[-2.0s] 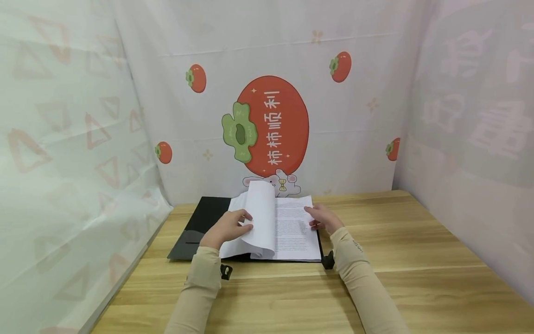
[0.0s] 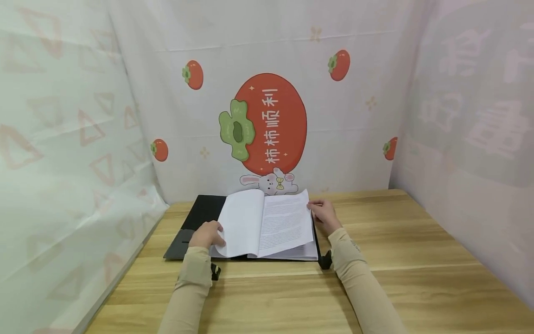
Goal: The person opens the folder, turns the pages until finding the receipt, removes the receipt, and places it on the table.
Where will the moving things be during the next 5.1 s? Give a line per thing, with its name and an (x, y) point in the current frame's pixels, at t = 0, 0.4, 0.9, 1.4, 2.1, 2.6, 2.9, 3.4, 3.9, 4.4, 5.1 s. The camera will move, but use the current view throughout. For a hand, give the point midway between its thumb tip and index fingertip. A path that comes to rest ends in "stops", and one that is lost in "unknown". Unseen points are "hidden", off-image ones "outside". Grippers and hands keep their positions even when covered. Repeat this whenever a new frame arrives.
white printed page: (285, 224) (286, 224) (285, 225) (286, 225) (286, 225) (286, 222) (285, 221) (283, 221) (281, 213) (279, 209) (277, 209)
left hand: (221, 240) (220, 242) (221, 244) (220, 245) (224, 244) (230, 229) (240, 222) (263, 216) (288, 224) (297, 229) (290, 233)
right hand: (309, 206) (309, 206) (309, 209) (310, 210) (310, 210) (308, 206) (305, 203) (297, 197) (291, 195) (285, 197) (283, 197)

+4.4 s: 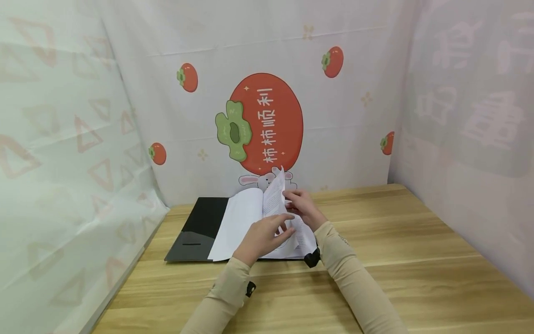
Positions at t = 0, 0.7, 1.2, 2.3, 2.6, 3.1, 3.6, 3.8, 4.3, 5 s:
white printed page: (276, 208) (275, 208) (274, 207) (260, 216) (251, 217) (245, 217) (242, 219) (241, 219) (240, 223) (238, 226)
white printed page: (304, 238) (304, 238) (304, 238) (304, 238) (304, 238) (304, 238) (278, 232) stops
left hand: (295, 227) (288, 231) (282, 228) (251, 215) (241, 216) (233, 221) (228, 229) (226, 231) (222, 240) (218, 248)
right hand: (283, 195) (281, 195) (285, 192) (302, 206) (302, 205) (304, 206) stops

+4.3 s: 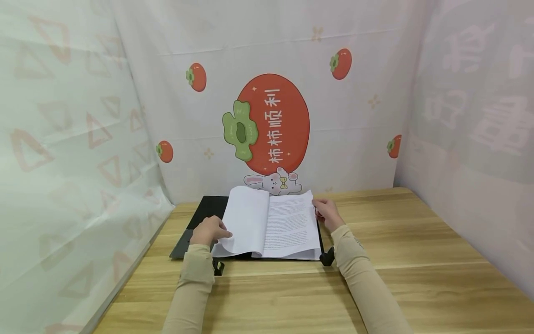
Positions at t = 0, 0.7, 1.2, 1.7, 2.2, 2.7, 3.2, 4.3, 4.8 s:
white printed page: (290, 225) (288, 224) (286, 224) (285, 224) (289, 220) (288, 220) (285, 215) (279, 206) (279, 209)
left hand: (227, 238) (223, 246) (222, 248) (223, 247) (228, 239) (241, 222) (260, 216) (291, 224) (294, 232)
right hand: (314, 203) (312, 204) (312, 204) (312, 204) (311, 203) (310, 201) (304, 198) (285, 199) (283, 200)

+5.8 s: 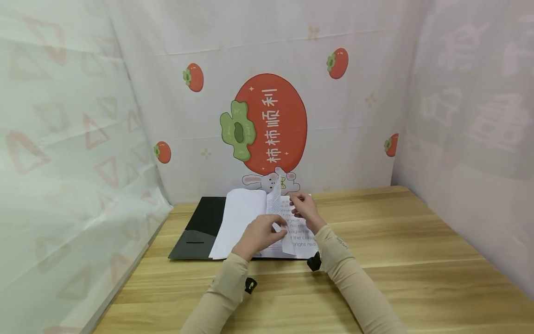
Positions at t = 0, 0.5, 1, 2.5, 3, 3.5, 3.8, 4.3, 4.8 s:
white printed page: (276, 212) (273, 221) (266, 217) (247, 220) (243, 224) stops
left hand: (287, 231) (274, 222) (262, 217) (232, 229) (228, 237) stops
right hand: (290, 198) (302, 202) (305, 205) (307, 208) (309, 208) (312, 208) (311, 207) (311, 203) (312, 199)

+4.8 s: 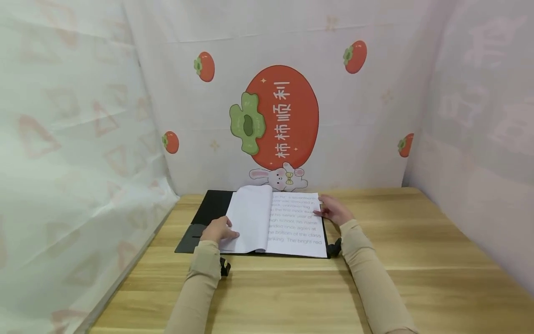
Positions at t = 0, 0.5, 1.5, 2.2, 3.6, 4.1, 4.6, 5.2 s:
white page with large print: (295, 224) (295, 224) (296, 221) (292, 215) (284, 199) (283, 200) (279, 208) (268, 211)
left hand: (232, 233) (232, 232) (233, 232) (236, 228) (296, 217) (295, 224) (283, 215) (267, 209)
right hand: (320, 197) (318, 194) (317, 195) (306, 194) (288, 188) (287, 186) (292, 194) (307, 206)

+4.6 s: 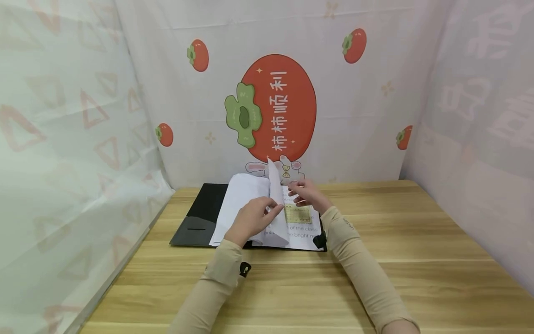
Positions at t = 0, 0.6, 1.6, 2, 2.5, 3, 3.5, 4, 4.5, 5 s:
white page with large print: (276, 204) (265, 207) (248, 209) stops
yellow paper receipt: (296, 214) (296, 214) (296, 214) (290, 215) (288, 214) (288, 208) (297, 196) (304, 193) (327, 198) (342, 211)
left hand: (281, 211) (264, 204) (233, 213) (229, 221) (231, 223) (232, 222) (234, 218) (239, 207) (243, 198) (247, 199)
right hand: (290, 188) (304, 201) (306, 214) (308, 213) (306, 213) (306, 202) (316, 194) (327, 190) (354, 192) (368, 202)

